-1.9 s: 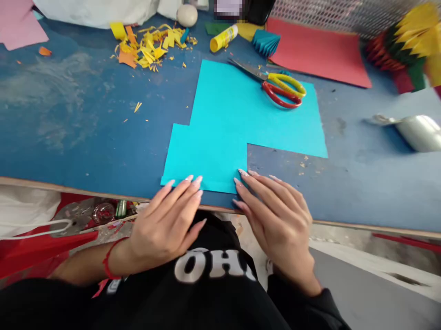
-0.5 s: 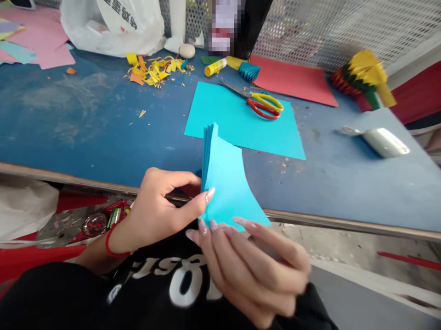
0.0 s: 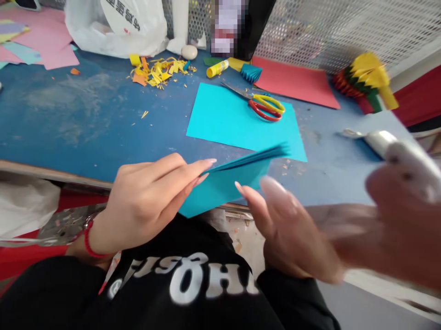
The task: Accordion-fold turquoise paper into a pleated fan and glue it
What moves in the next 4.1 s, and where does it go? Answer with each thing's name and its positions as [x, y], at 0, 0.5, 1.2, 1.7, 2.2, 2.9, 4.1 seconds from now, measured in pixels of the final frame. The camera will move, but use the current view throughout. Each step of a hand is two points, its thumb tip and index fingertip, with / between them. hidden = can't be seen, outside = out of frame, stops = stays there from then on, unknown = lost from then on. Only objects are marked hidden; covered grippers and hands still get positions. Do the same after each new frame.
pleated turquoise paper: [227, 182] [213, 137] [204, 163] stops
left hand: [195, 176]/[208, 164] [186, 180]/[203, 171] [170, 174]/[181, 173] [177, 201]/[195, 173] [188, 197]/[199, 172] [187, 199]/[195, 171] [166, 200]/[172, 172]

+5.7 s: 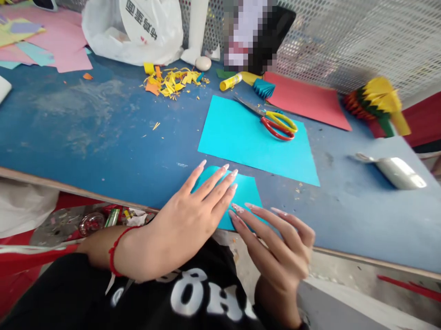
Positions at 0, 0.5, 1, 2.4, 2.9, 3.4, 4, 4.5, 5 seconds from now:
left hand: [217, 209]/[236, 186] [220, 210]/[236, 200] [218, 211]/[234, 204] [166, 167]/[175, 161] [169, 166]/[177, 159] [170, 164]/[178, 162] [170, 167]/[176, 172] [172, 165]/[176, 166] [213, 237]/[236, 222]
right hand: [243, 226]/[229, 222] [254, 216]/[244, 218] [256, 220]/[245, 225] [255, 220]/[243, 223] [256, 221]/[244, 224] [257, 220]/[245, 223] [257, 218]/[244, 221] [258, 220]/[244, 221] [265, 235]/[244, 224]

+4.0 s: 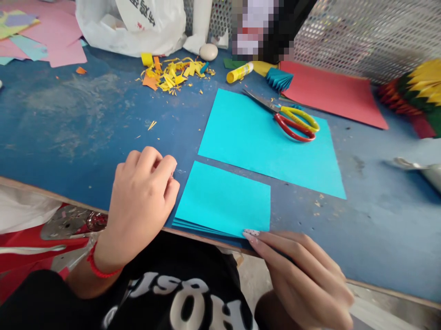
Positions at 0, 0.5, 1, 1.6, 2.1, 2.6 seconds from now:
left hand: [165, 173]/[171, 178] [167, 170]/[172, 172] [211, 259]/[239, 243] [220, 258]/[243, 239] [185, 232]/[202, 217] [208, 242]/[227, 229]
right hand: [264, 239]/[248, 242] [267, 242]/[248, 243] [274, 264]/[248, 246] [282, 212]/[276, 204] [281, 111]/[303, 117] [277, 140]/[297, 140]

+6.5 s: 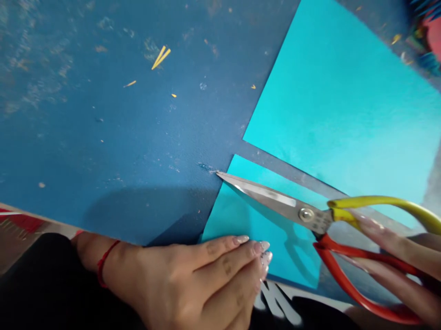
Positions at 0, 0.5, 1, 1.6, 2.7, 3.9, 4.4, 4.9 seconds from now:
pleated turquoise paper: [269, 225] [265, 219] [265, 208] [269, 206] [270, 208] [263, 212] [246, 201] [246, 201]
thin white thread scrap: hidden hidden [208, 162] [206, 164] [206, 175] hidden hidden hidden
left hand: [246, 311]/[257, 276] [252, 313]/[261, 284] [246, 286]/[259, 272] [238, 286]/[257, 276] [237, 288]/[253, 272] [242, 309]/[256, 291] unknown

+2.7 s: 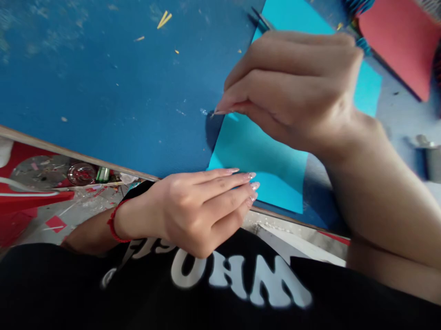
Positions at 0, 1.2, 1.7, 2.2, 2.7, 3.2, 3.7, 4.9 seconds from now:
pleated turquoise paper: [260, 162] [255, 164] [239, 157] stops
thin white thread scrap: [208, 113] [163, 89] hidden hidden hidden hidden hidden hidden
left hand: [240, 212]/[251, 199] [245, 218]/[255, 208] [256, 278]/[259, 239] unknown

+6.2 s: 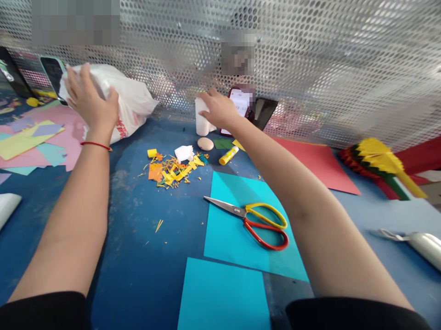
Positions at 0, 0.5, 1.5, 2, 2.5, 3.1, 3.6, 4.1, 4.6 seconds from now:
white plastic bag: [114, 101] [109, 101] [104, 102] stops
left hand: [115, 99]/[87, 68] [98, 97]/[74, 70] unknown
right hand: [202, 116]/[197, 98] [189, 120]/[196, 98] [192, 114]/[192, 96] [145, 134]/[151, 123] [153, 124]/[149, 111] [153, 122]/[149, 115] [150, 126]/[147, 114] [151, 125]/[147, 116] [151, 124]/[151, 113]

